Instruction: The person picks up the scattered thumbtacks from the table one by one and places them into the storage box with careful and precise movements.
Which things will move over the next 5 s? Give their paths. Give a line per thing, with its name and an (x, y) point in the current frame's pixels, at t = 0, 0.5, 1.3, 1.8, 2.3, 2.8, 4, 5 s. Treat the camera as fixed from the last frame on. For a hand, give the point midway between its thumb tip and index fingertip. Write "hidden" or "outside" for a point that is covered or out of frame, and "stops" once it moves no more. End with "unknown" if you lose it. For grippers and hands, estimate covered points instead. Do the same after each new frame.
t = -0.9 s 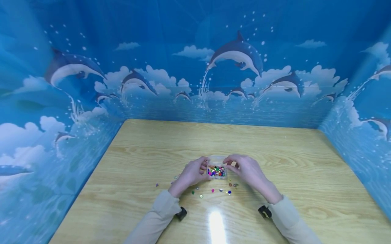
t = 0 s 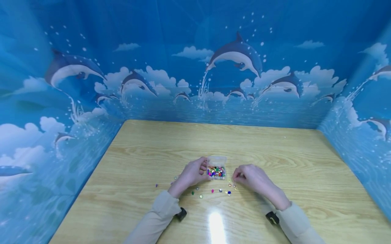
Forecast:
rose metallic thumbtack: (234, 186) (234, 186) (233, 185) (231, 178) (219, 169) hidden hidden hidden
small gold thumbtack: (236, 188) (236, 188) hidden hidden hidden hidden (220, 169) hidden
right hand: (234, 179) (223, 165) (233, 186) (231, 179) (219, 170) (230, 181) (220, 169) (227, 192)

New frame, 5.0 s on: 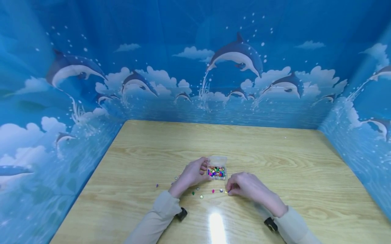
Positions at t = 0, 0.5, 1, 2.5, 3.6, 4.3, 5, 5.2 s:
blue thumbtack: (229, 192) (226, 176) (219, 169) hidden hidden hidden hidden hidden
copper thumbtack: (230, 185) (230, 185) (230, 185) (230, 185) (229, 184) (226, 173) (230, 169) (224, 167)
right hand: (228, 192) (225, 178) (219, 171) (223, 166) (229, 183) (226, 173) (229, 170) (225, 168)

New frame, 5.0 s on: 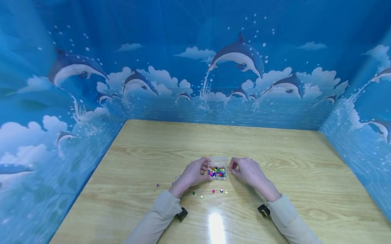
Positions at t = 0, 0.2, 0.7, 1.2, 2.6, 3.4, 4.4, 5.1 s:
copper thumbtack: (230, 169) (224, 167) (220, 167) hidden hidden hidden hidden hidden
yellow thumbtack: (227, 192) (227, 192) (227, 192) (226, 192) (216, 170) hidden hidden hidden
right hand: (230, 170) (225, 169) (221, 169) (225, 191) (216, 172) (219, 185) (212, 185) (213, 186)

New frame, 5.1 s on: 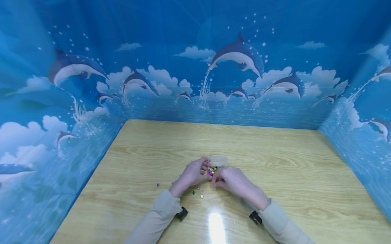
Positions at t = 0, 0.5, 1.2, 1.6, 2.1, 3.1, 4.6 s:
pink thumbtack: (211, 185) (214, 171) hidden hidden hidden hidden hidden
left hand: (211, 170) (211, 170) (211, 170) (211, 170) (210, 168) (158, 185) (201, 160)
right hand: (213, 185) (214, 171) (225, 158) (220, 169) stops

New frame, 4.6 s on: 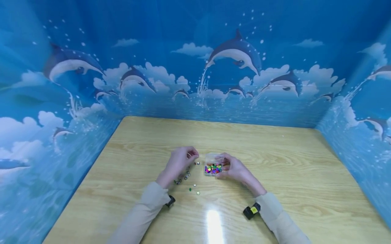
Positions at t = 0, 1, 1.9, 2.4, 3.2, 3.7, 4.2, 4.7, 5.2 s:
pale gold thumbtack: hidden hidden hidden (189, 164) (210, 163) hidden hidden hidden hidden
silver thumbtack: (198, 163) (198, 163) (198, 163) (198, 163) (198, 163) (198, 163) (198, 163) (196, 163) (210, 164)
left hand: (198, 158) (192, 160) (189, 160) (190, 166) (209, 165) (197, 157) (198, 165) (196, 165) (209, 166)

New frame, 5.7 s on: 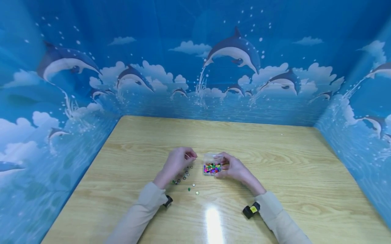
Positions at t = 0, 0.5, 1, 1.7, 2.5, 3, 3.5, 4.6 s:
red thumbtack: (192, 167) (192, 166) (191, 166) (212, 163) hidden hidden hidden hidden
silver thumbtack: (186, 171) (186, 171) (186, 171) (186, 171) (186, 171) (188, 172) (196, 165) hidden
left hand: (195, 160) (192, 168) (191, 166) (211, 165) (188, 168) (188, 173) (195, 166) (184, 162)

